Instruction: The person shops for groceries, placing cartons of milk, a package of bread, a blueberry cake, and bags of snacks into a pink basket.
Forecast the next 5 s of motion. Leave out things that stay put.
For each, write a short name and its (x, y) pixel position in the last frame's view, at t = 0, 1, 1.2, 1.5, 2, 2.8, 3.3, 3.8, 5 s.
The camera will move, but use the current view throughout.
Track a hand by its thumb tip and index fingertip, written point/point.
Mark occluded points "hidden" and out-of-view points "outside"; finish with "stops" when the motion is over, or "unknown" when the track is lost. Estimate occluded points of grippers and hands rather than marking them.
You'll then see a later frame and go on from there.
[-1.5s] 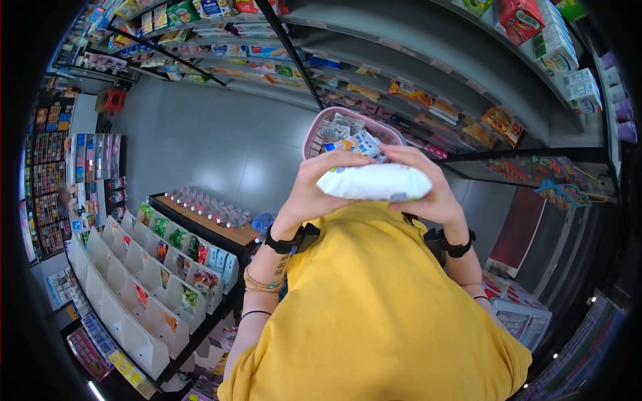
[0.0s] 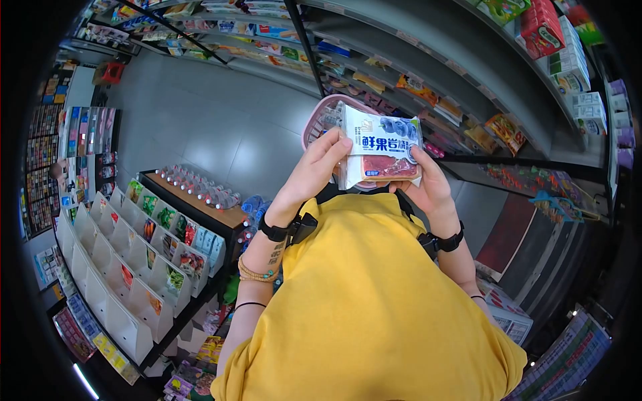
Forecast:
white and blue blueberry cake packet: (380, 148) (380, 156) (376, 161) (373, 164) (370, 166) (368, 160) (365, 159) (365, 158) (380, 155)
left hand: (351, 141)/(349, 150) (363, 168)/(359, 142) (367, 168)/(358, 138) (367, 168)/(357, 138) (366, 173)/(356, 142) (362, 167)/(352, 138) (363, 166)/(354, 136) (362, 166)/(352, 135) (351, 164)/(356, 177)
right hand: (416, 148)/(393, 145) (415, 159)/(401, 140) (410, 161)/(396, 143) (409, 164)/(394, 143) (408, 164)/(397, 141) (406, 158)/(396, 134) (405, 155)/(395, 133) (405, 154)/(395, 132) (414, 154)/(410, 133)

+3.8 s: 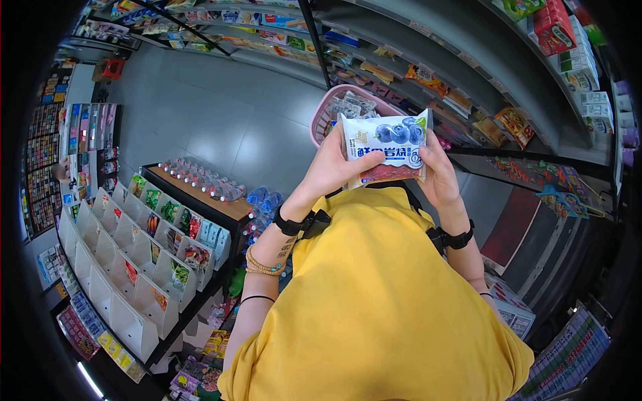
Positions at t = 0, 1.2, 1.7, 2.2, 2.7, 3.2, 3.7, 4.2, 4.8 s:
white and blue blueberry cake packet: (385, 148) (399, 143) (399, 146) (399, 145) (391, 145) (342, 147) (354, 129) (357, 126) (351, 123)
left hand: (382, 156)/(370, 124) (369, 154)/(374, 167) (373, 158)/(378, 167) (372, 158)/(379, 165) (374, 157)/(373, 144) (344, 151)/(337, 139) (354, 132)/(352, 126) (354, 135)/(352, 137) (321, 142)/(322, 144)
right hand: (424, 145)/(412, 122) (433, 145)/(428, 124) (432, 146)/(426, 125) (431, 146)/(426, 126) (429, 144)/(424, 135) (400, 180)/(407, 170) (400, 235)/(401, 235) (408, 227)/(410, 226) (510, 126)/(531, 135)

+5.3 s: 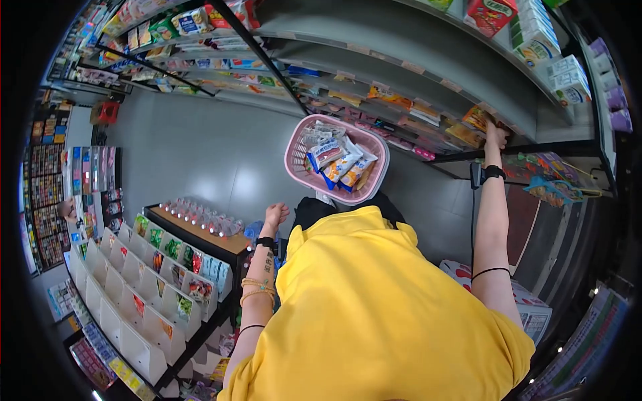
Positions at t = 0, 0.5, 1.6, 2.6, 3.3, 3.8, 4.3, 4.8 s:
orange burger snack bag: (480, 120) (474, 119) (337, 167) (313, 179) (318, 188) (311, 171) (304, 170) (282, 183)
orange burger snack bag: hidden hidden hidden hidden (474, 112) (431, 151) (364, 177) (355, 190)
left hand: (282, 202)/(284, 203) (283, 205)/(285, 206) (327, 170)/(329, 158) (304, 182)/(304, 172) (311, 189)/(309, 180) (304, 174)/(305, 162) (301, 181)/(303, 157) (281, 206)/(274, 169)
right hand: (484, 115)/(506, 132) (483, 120)/(491, 125) (375, 165)/(380, 142) (498, 109)/(506, 115) (493, 108)/(487, 105) (448, 154)/(445, 146) (374, 192)/(383, 163) (363, 211)/(372, 176)

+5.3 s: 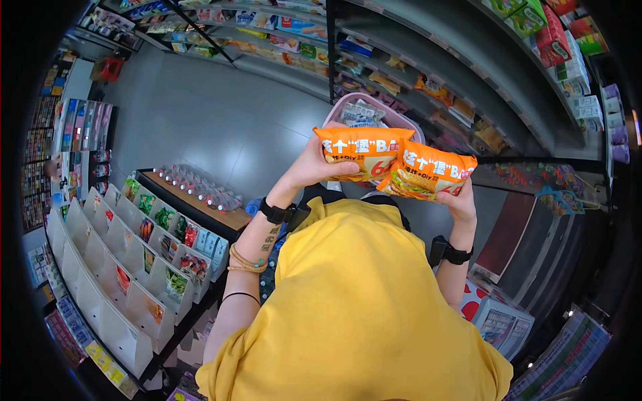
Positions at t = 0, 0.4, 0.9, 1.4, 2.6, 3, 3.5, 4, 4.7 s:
orange burger snack bag: (362, 154) (357, 163) (356, 161) (353, 154) (358, 138) (370, 166) (400, 171) (395, 145) (395, 142)
orange burger snack bag: (428, 172) (435, 182) (432, 179) (429, 169) (396, 149) (404, 173) (412, 171) (405, 141) (403, 140)
left hand: (357, 170)/(353, 133) (342, 178)/(348, 142) (341, 179)/(350, 146) (340, 172)/(347, 137) (369, 131)/(368, 118) (371, 136)/(381, 149) (282, 182)/(278, 186) (277, 193)/(275, 195) (286, 183)/(284, 186)
right hand: (438, 196)/(444, 161) (443, 206)/(451, 168) (442, 203)/(449, 163) (439, 194)/(448, 152) (417, 166)/(412, 146) (422, 185)/(413, 165) (419, 176)/(421, 171) (407, 146)/(411, 142) (404, 141)/(424, 147)

